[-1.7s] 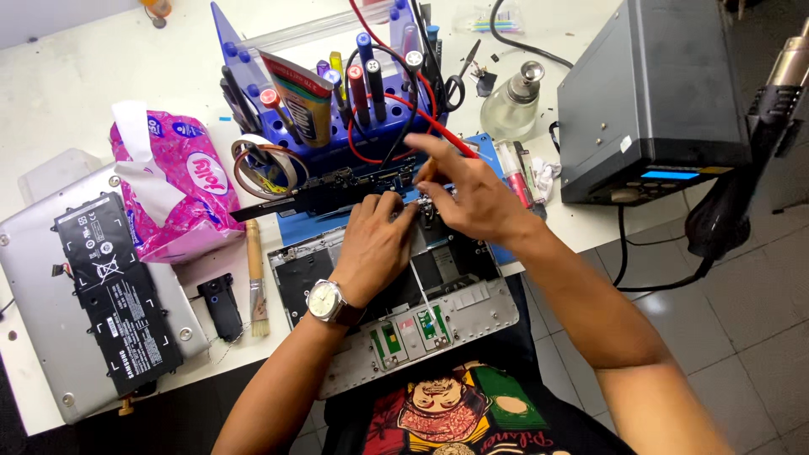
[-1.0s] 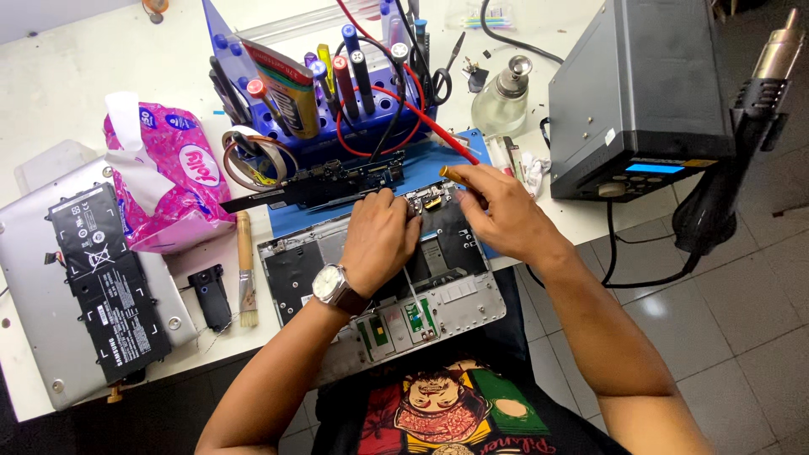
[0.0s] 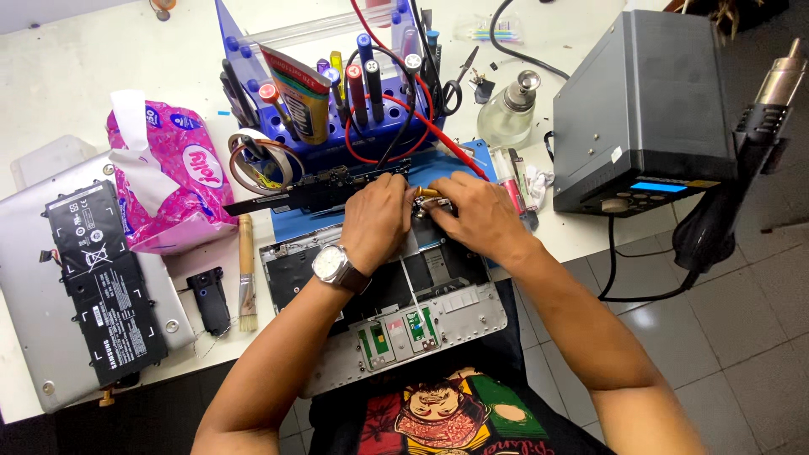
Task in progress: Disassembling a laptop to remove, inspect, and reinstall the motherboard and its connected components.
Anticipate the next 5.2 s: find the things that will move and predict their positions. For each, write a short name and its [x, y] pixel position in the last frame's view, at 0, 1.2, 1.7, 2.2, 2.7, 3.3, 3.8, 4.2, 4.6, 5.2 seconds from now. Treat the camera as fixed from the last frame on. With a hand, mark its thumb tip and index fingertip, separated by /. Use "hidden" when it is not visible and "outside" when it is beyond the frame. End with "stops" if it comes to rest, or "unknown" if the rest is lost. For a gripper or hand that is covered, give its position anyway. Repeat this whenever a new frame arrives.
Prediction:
left hand: [415, 191]/[401, 196] [417, 204]/[399, 197] [421, 201]/[406, 197] [419, 201]/[407, 195] [424, 213]/[411, 214] [425, 224]/[414, 220] [427, 227]/[414, 221] [420, 221]/[405, 217] [411, 206]/[402, 208] [412, 222]/[403, 215]
right hand: [430, 210]/[434, 192] [429, 198]/[433, 186] [432, 196]/[433, 186] [432, 196]/[434, 185] [429, 195]/[435, 184] [427, 196]/[434, 184] [425, 195]/[433, 185] [429, 198]/[436, 185] [426, 221]/[432, 175] [430, 210]/[433, 183]

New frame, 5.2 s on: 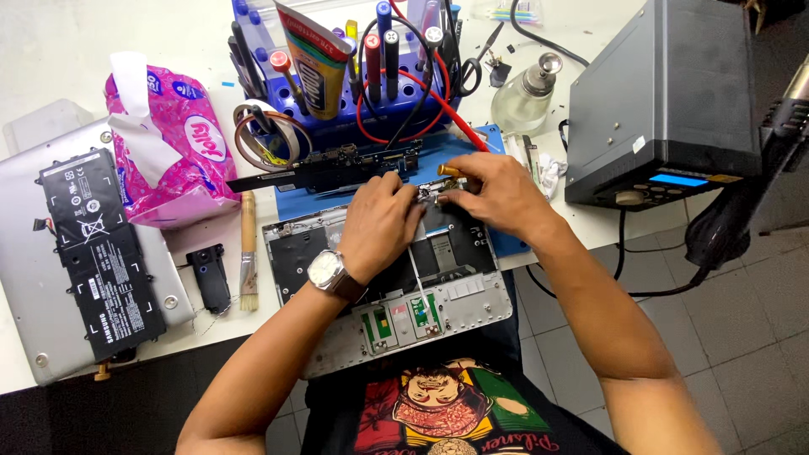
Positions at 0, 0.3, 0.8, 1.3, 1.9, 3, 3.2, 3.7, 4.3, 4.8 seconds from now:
gold precision screwdriver: [454, 172] [440, 187] [440, 169] [460, 171] [475, 170] [515, 198] [512, 195] [498, 194] stops
blue and black laptop motherboard: [334, 169] [334, 169] [334, 169] [334, 169] [335, 169] [419, 242] [418, 244] [407, 232] [415, 214] [407, 207]
left hand: [420, 207]/[411, 200] [428, 197]/[416, 196] [418, 185]/[414, 183] [401, 192]/[404, 185] [374, 172]/[374, 150] [456, 242]/[463, 226] [455, 247]/[460, 232] [442, 237]/[449, 222] [387, 197]/[388, 164] [378, 187]/[395, 184]
right hand: [440, 196]/[445, 168] [435, 208]/[434, 188] [437, 185]/[434, 173] [452, 191]/[446, 166] [479, 184]/[472, 163] [500, 210]/[505, 197] [497, 211]/[504, 206] [463, 225]/[458, 196] [471, 173]/[468, 133] [463, 166]/[458, 130]

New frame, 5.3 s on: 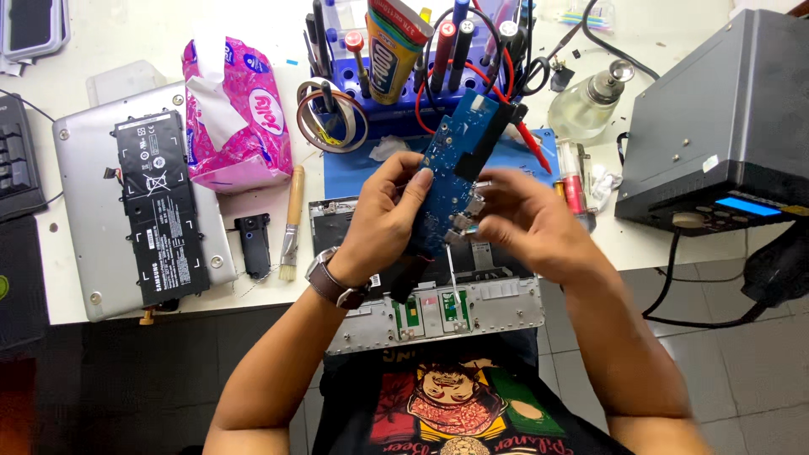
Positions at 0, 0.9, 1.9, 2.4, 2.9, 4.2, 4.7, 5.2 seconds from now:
blue and black laptop motherboard: [450, 181] [427, 213] [417, 218] [354, 195] [379, 221] [443, 213] [436, 224] [426, 229]
left hand: [426, 172]/[442, 169] [407, 205]/[413, 198] [368, 202]/[376, 200] [300, 186]/[306, 179] [344, 189]/[352, 179] [474, 268]/[470, 247] [490, 273]/[478, 251] [491, 274]/[480, 257]
right hand: [476, 226]/[472, 181] [475, 260]/[456, 248] [490, 214]/[491, 169] [510, 189]/[509, 202] [527, 196]/[532, 232] [528, 231]/[509, 197] [516, 235]/[503, 209] [483, 246]/[476, 225]

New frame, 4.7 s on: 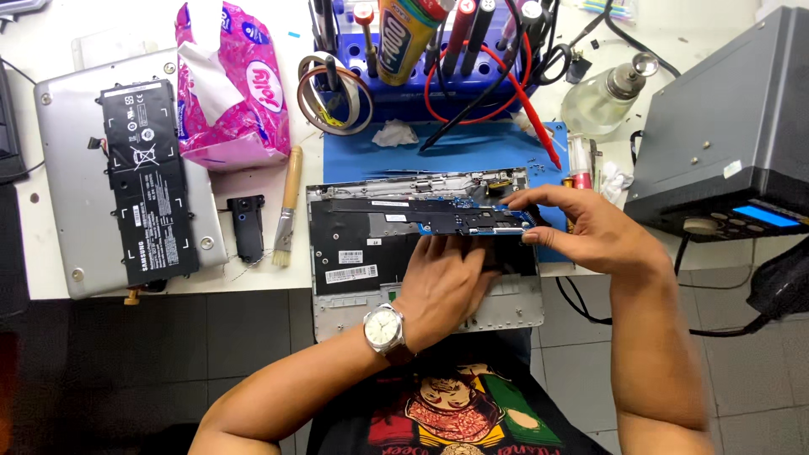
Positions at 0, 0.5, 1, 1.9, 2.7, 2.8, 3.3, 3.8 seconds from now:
blue and black laptop motherboard: [440, 217] [429, 222] [417, 213] [424, 212] [427, 217] stops
left hand: [493, 271]/[482, 248] [494, 273]/[484, 254] [486, 275]/[480, 248] [405, 229]/[386, 194] [407, 251]/[388, 204] [406, 248]/[387, 200] [403, 242]/[388, 195] [400, 252]/[385, 205]
right hand: [523, 234]/[511, 206] [488, 243]/[481, 221] [479, 233]/[470, 215] [501, 229]/[483, 216] [496, 235]/[481, 217] [495, 233]/[481, 216] [484, 230]/[480, 209] [479, 239]/[477, 214]

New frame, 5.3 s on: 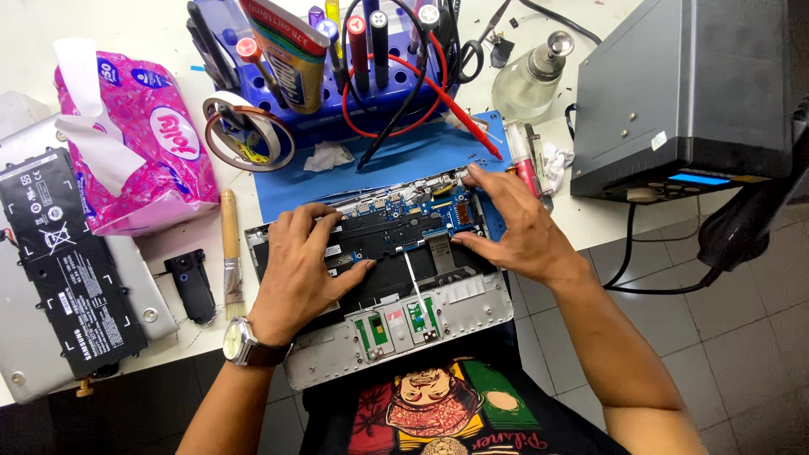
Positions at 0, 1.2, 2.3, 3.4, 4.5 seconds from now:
right hand: [457, 237]/[467, 168] [459, 227]/[475, 147] [459, 232]/[457, 171] [458, 217]/[453, 202] [456, 229]/[452, 205]

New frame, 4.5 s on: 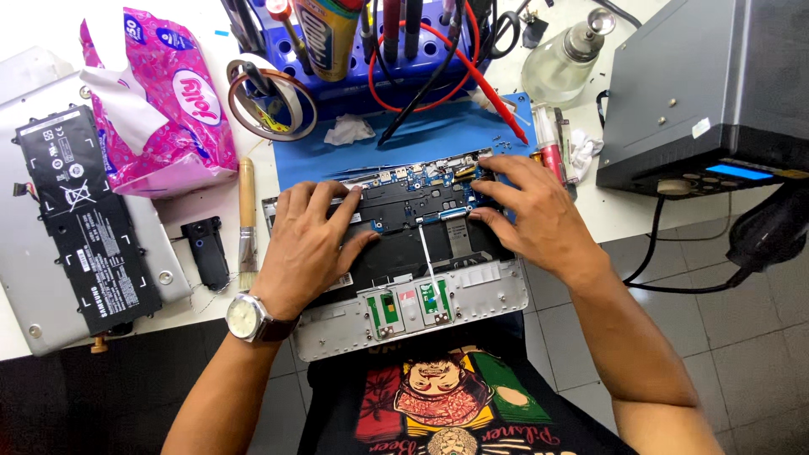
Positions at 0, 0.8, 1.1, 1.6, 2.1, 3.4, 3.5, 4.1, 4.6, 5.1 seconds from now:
left hand: [370, 234]/[360, 192] [354, 221]/[352, 191] [356, 226]/[351, 195] [376, 228]/[356, 193] [376, 219]/[356, 190] [393, 215]/[358, 169] [411, 213]/[390, 171] [459, 233]/[460, 197] [453, 231]/[454, 201] [400, 223]/[394, 192]
right hand: [474, 211]/[472, 186] [475, 206]/[472, 183] [474, 211]/[472, 187] [474, 210]/[471, 187] [475, 210]/[472, 185] [472, 229]/[475, 216] [466, 235]/[465, 221] [509, 206]/[508, 188] [520, 211]/[513, 203] [580, 197]/[573, 181]

